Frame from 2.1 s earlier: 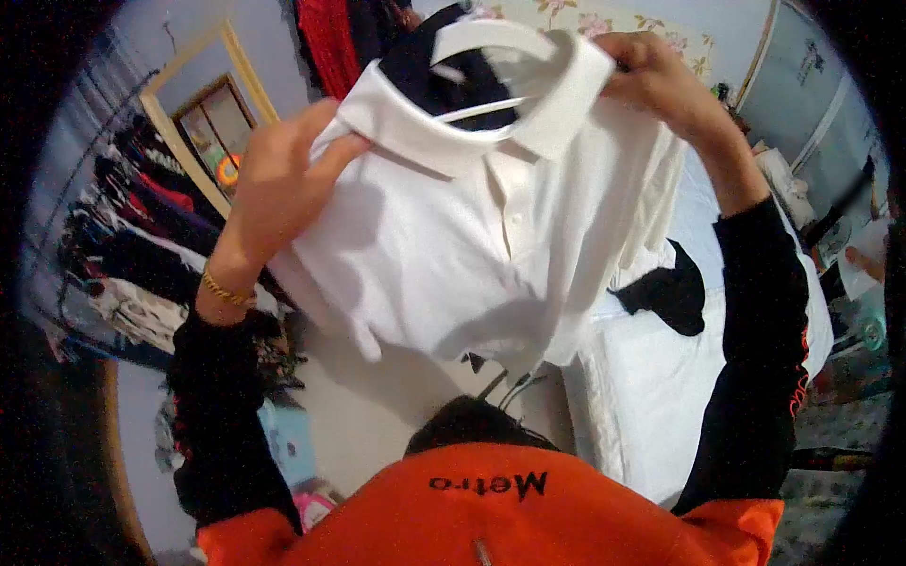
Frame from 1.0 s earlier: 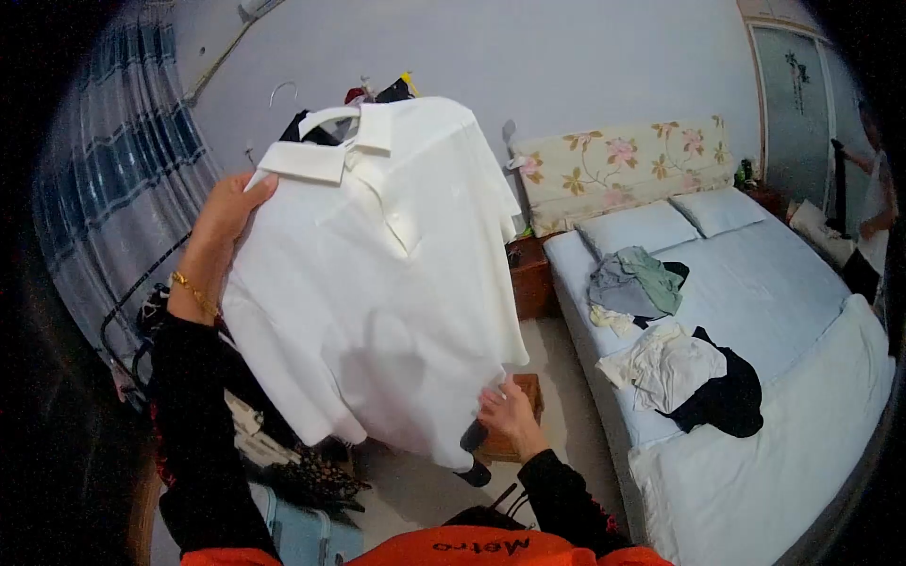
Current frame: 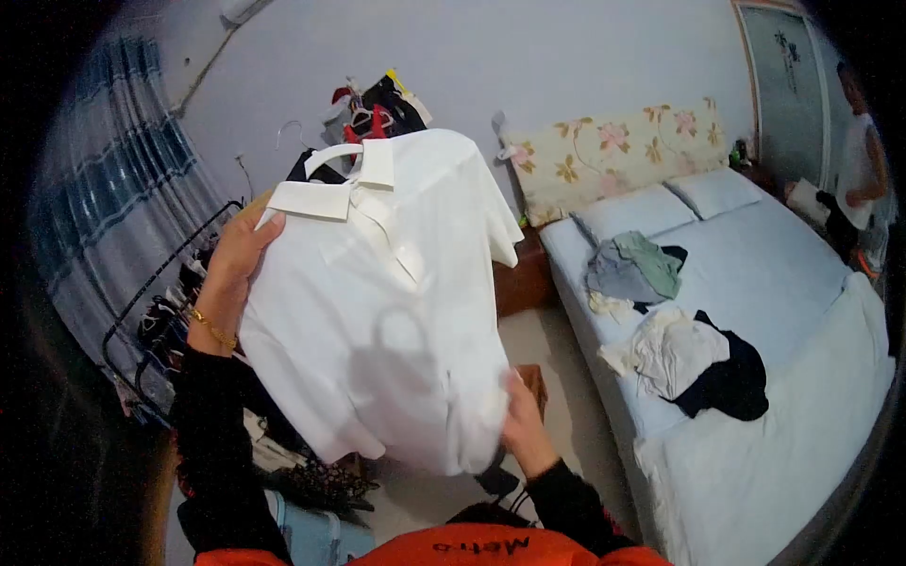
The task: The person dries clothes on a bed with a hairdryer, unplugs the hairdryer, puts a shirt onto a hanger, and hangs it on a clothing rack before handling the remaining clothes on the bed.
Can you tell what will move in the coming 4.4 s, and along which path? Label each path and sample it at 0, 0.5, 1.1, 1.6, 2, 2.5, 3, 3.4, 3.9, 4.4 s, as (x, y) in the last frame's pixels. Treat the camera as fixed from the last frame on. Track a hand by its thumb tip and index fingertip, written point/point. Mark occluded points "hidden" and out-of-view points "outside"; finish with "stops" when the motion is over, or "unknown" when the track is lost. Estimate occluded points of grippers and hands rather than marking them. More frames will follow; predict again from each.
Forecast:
white polo shirt on a white hanger: (382, 300) (394, 295) (394, 290) (386, 298) (388, 289) (427, 333) (486, 374) (543, 392) (589, 420) (572, 448)
left hand: (281, 215)/(289, 219) (284, 223)/(292, 229) (287, 225)/(298, 231) (290, 227)/(300, 232) (288, 230)/(298, 237) (296, 269)/(300, 267) (394, 320)/(395, 315) (501, 361)/(498, 350) (539, 411)/(538, 396) (520, 437)/(521, 420)
right hand: (513, 370)/(486, 363) (496, 353)/(470, 347) (486, 339)/(463, 331) unknown

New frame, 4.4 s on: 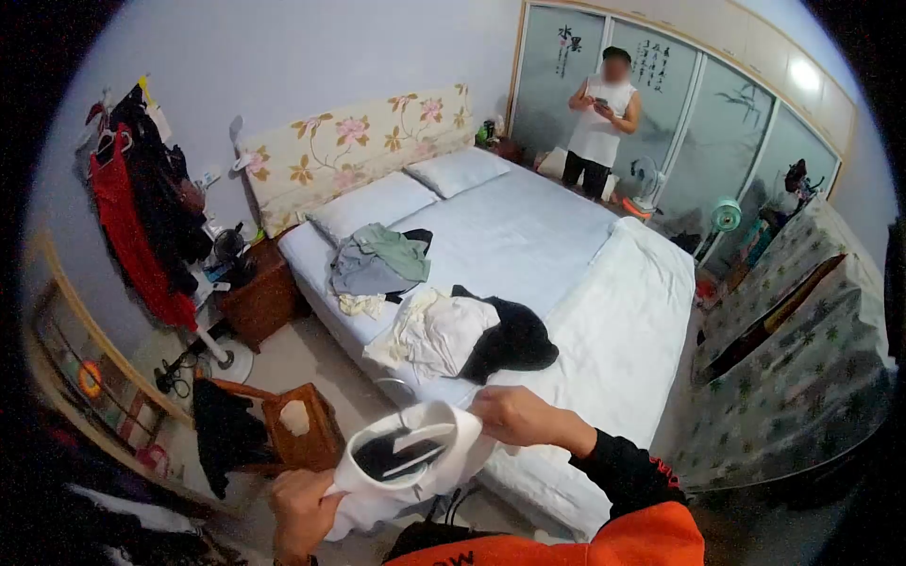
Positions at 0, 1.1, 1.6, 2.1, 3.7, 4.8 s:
white polo shirt on a white hanger: (403, 481) outside outside hidden hidden hidden
left hand: (349, 492)/(340, 476) outside unknown
right hand: (482, 430)/(474, 415) (280, 515)/(268, 512) (167, 520)/(167, 511) unknown

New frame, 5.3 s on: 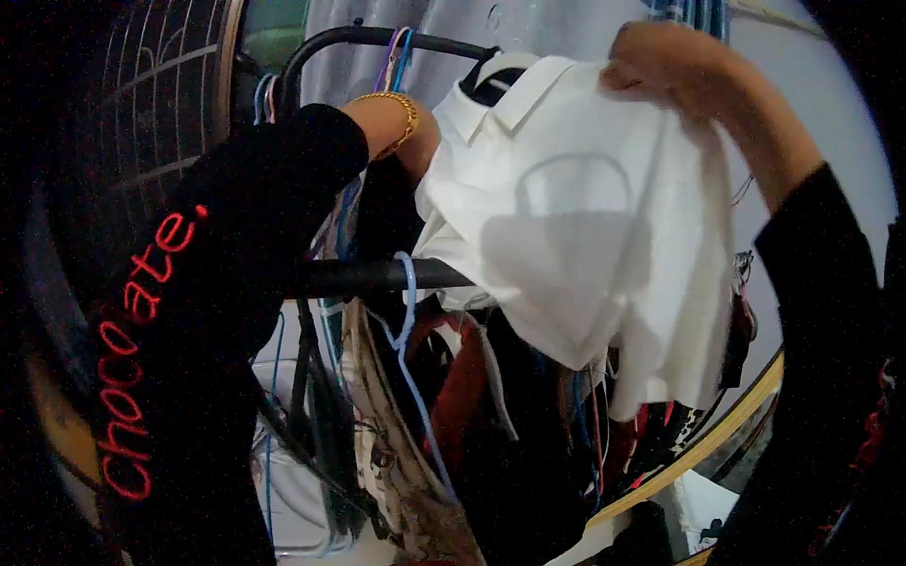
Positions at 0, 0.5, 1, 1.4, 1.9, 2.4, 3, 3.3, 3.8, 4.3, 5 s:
white polo shirt on a white hanger: (580, 212) (511, 235) (502, 233) (461, 218) (418, 227) (409, 214) (470, 217) (457, 246) (389, 275) (457, 251) (463, 280)
left hand: (425, 184)/(411, 170) (404, 221)/(394, 206) (389, 206)/(376, 200) (295, 343)/(285, 276) (366, 564)/(373, 539) (333, 530)/(328, 507) (367, 478)/(354, 458) (365, 336)/(360, 313) (350, 307)/(351, 294) (407, 353)/(405, 337) (411, 407)/(416, 396)
right hand: (620, 87)/(624, 76) (522, 175)/(537, 158) (499, 188)/(484, 172) (472, 211)/(459, 177) (359, 214)/(376, 218) (411, 261)/(407, 255) (492, 213)/(480, 201) (517, 240)/(500, 233) (441, 325)/(433, 341) (537, 231)/(520, 218) (536, 151)/(526, 140)

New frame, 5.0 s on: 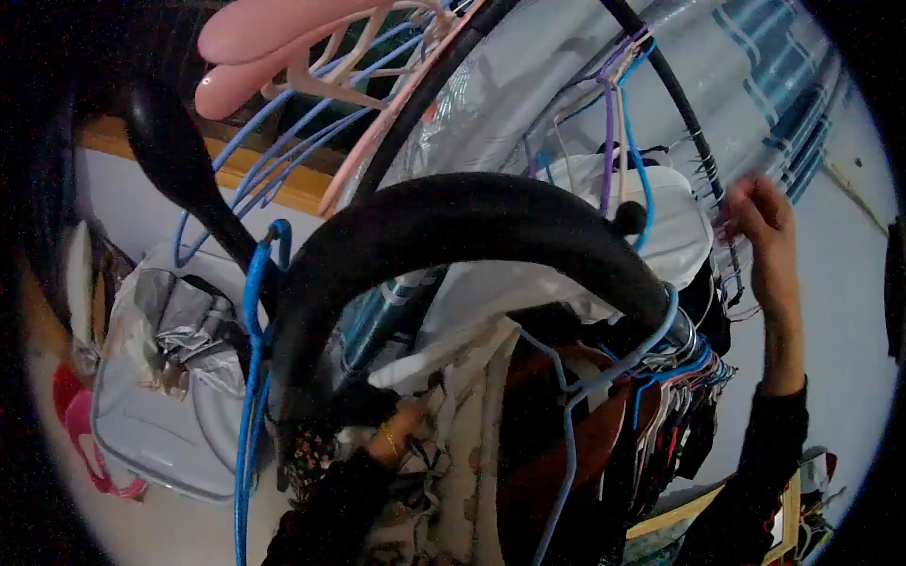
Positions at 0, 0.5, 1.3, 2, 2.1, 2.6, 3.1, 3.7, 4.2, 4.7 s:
white polo shirt on a white hanger: (524, 283) (513, 261) (596, 230) (596, 230) (596, 230) hidden hidden hidden hidden hidden
left hand: (411, 396)/(416, 384) (406, 407)/(413, 395) (370, 356)/(379, 336) (362, 548)/(364, 533) (346, 551)/(351, 537) outside outside unknown
right hand: (712, 220)/(701, 202) (622, 293)/(604, 270) (689, 297)/(665, 266) outside outside unknown

